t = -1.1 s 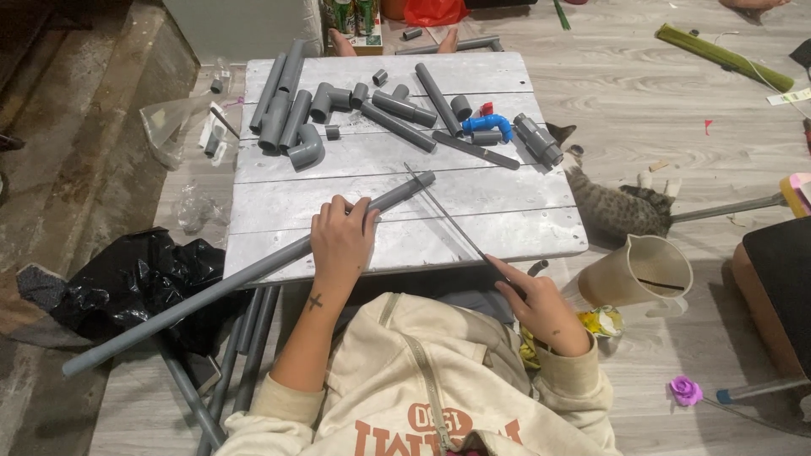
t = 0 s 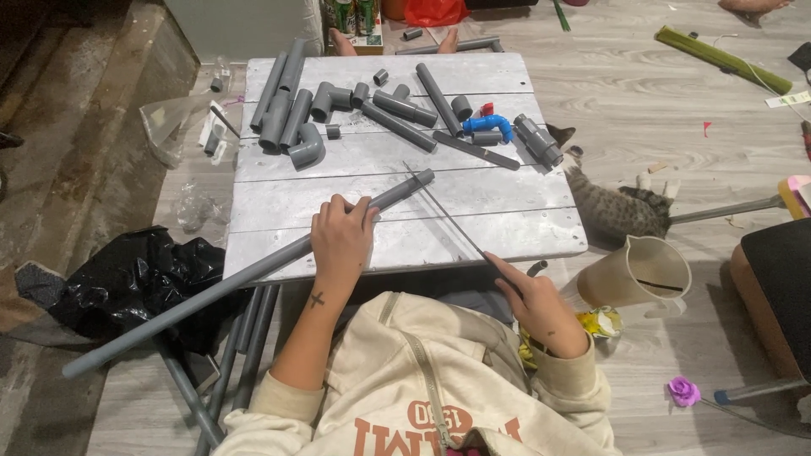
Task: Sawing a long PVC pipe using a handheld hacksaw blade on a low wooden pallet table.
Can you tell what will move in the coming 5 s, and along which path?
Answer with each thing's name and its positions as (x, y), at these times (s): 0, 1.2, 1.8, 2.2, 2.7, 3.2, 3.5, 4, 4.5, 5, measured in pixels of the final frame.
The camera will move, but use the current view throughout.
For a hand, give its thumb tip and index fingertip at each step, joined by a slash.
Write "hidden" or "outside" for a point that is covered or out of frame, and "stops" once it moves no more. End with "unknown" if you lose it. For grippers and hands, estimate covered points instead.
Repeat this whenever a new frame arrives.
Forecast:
right hand: (503, 282)/(485, 252) (502, 284)/(487, 256) (494, 275)/(479, 250) (496, 277)/(481, 252) (490, 273)/(477, 249) (499, 277)/(483, 241) (496, 272)/(477, 237) (495, 267)/(475, 233) (498, 269)/(479, 234) (497, 274)/(477, 237)

